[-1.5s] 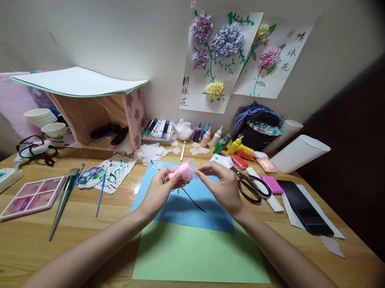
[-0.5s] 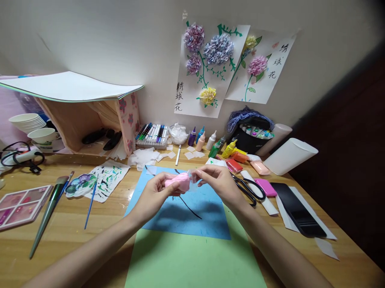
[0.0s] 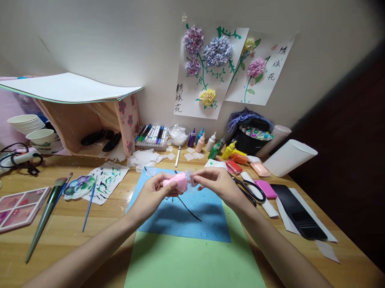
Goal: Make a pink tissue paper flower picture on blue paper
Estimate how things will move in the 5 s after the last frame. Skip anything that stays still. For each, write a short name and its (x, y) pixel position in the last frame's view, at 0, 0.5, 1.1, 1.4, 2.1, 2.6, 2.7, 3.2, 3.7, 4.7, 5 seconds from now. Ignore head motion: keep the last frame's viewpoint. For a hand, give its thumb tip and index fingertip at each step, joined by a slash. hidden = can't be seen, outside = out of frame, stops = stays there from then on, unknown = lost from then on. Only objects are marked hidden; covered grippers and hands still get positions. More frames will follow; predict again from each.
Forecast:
pink clay in clear plastic bag: (179, 182) (178, 182) (183, 175) (186, 171) (189, 170) (194, 166) (193, 166) (195, 166) (199, 166) (201, 168) (204, 171)
left hand: (180, 181)/(179, 181) (178, 180)/(178, 179) (172, 176)/(167, 165) (148, 253)/(169, 239) (180, 201)/(195, 211) (202, 169)/(192, 180) (200, 169)/(192, 180) (206, 183)/(202, 154) (209, 176)/(206, 162) (215, 188)/(208, 152) (207, 173)/(206, 170)
right hand: (193, 178)/(190, 180) (192, 181)/(191, 183) (192, 174)/(196, 183) (193, 171)/(199, 180) (198, 171)/(203, 179) (201, 173)/(201, 178) (201, 173)/(199, 177) (202, 169)/(204, 174) (211, 161)/(214, 171) (208, 170)/(209, 177) (207, 167)/(209, 175)

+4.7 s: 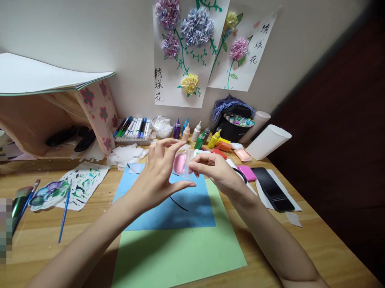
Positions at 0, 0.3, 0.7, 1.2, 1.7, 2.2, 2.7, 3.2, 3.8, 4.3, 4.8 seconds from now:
pink clay in clear plastic bag: (181, 163) (184, 167) (181, 164) (180, 162) (179, 168) (177, 166) (179, 165) (181, 164) (181, 159) (171, 155) (180, 162)
left hand: (196, 183)/(188, 146) (187, 169)/(186, 165) (180, 173)/(184, 173) (173, 165)/(170, 169) (189, 181)/(191, 152) (186, 174)/(182, 142) (179, 170)/(193, 153) (174, 165)/(173, 164) (180, 163)/(175, 167) (168, 157)/(165, 161) (176, 166)/(171, 169)
right hand: (188, 165)/(190, 172) (187, 163)/(189, 170) (182, 165)/(185, 173) (187, 167)/(192, 173) (190, 164)/(198, 168) (184, 170)/(182, 158) (176, 174)/(175, 164) (179, 169)/(177, 158) (199, 150)/(197, 148) (199, 152)/(190, 141) (206, 142)/(204, 155)

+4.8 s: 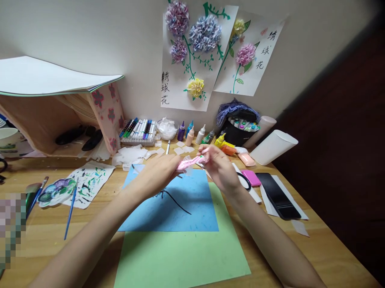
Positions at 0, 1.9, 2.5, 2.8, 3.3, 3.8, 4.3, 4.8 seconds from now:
pink clay in clear plastic bag: (185, 164) (158, 154) stops
small piece of pink clay: (204, 158) hidden hidden hidden (159, 204) (152, 214) (139, 212) (155, 220)
right hand: (212, 145)/(210, 158) (166, 205)/(157, 177) (197, 182)/(189, 189) (165, 198)/(161, 206) (161, 207)/(160, 204) (159, 220)/(151, 216) (143, 167)/(143, 172) (178, 154)/(174, 155)

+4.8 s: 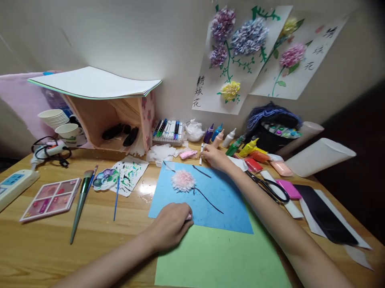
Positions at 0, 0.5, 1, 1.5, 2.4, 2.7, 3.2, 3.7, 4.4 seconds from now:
small piece of pink clay: (189, 216) (192, 208) hidden hidden hidden hidden hidden hidden hidden
white marker pen with black tip: (202, 154) (231, 184) (232, 217) (218, 189) stops
small white marker cap: (200, 161) (213, 197) (202, 228) (189, 210) (190, 214) stops
left hand: (191, 221)/(188, 222) (196, 209)/(197, 213) (209, 227)/(197, 237) (193, 210)/(186, 219) (193, 214)/(185, 220) stops
right hand: (206, 155)/(202, 155) (228, 173)/(230, 179) (216, 215)/(214, 220) (209, 191)/(209, 188) (206, 192)/(208, 191) stops

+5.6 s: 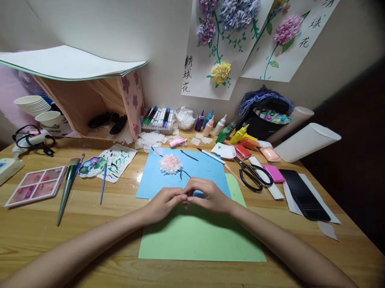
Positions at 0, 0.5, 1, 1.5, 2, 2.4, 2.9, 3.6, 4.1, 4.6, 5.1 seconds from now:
small piece of pink clay: hidden (177, 189) (176, 191) (183, 182) stops
small white marker cap: (188, 182) (208, 160) (208, 165) stops
left hand: (186, 195)/(185, 207) (179, 190)/(185, 186) (184, 194)/(179, 190) (175, 184)/(177, 187) (178, 192)/(181, 179) (181, 198)/(183, 182) (173, 189)/(177, 176) (174, 188)/(177, 177) (175, 188)/(178, 178) (172, 193)/(182, 182) (172, 190)/(177, 175)
right hand: (186, 203)/(183, 198) (210, 161)/(209, 160) (182, 197)/(176, 191) (184, 183)/(185, 182) (189, 188)/(182, 182) (190, 188)/(184, 182) (188, 191)/(181, 182) (187, 193)/(180, 184) (191, 191)/(184, 188) (190, 191)/(182, 181) (186, 196)/(179, 182)

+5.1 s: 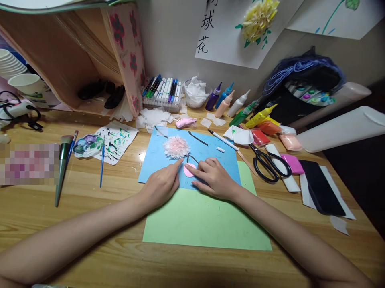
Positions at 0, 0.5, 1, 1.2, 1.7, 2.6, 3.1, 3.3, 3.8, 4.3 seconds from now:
left hand: (177, 176)/(184, 160) (178, 175)/(184, 162) (178, 176)/(184, 167) (178, 176)/(183, 167) (179, 175)/(183, 168) (179, 175)/(185, 163) (178, 174)/(184, 159) (178, 175)/(184, 161) (178, 178)/(188, 164) (174, 182)/(186, 168)
right hand: (193, 183)/(186, 167) (191, 186)/(182, 173) (197, 178)/(188, 169) (198, 175)/(190, 167) (199, 177)/(192, 173) (195, 186)/(186, 174) (192, 191)/(183, 173) (193, 188)/(184, 175) (195, 188)/(186, 176) (201, 181)/(191, 175)

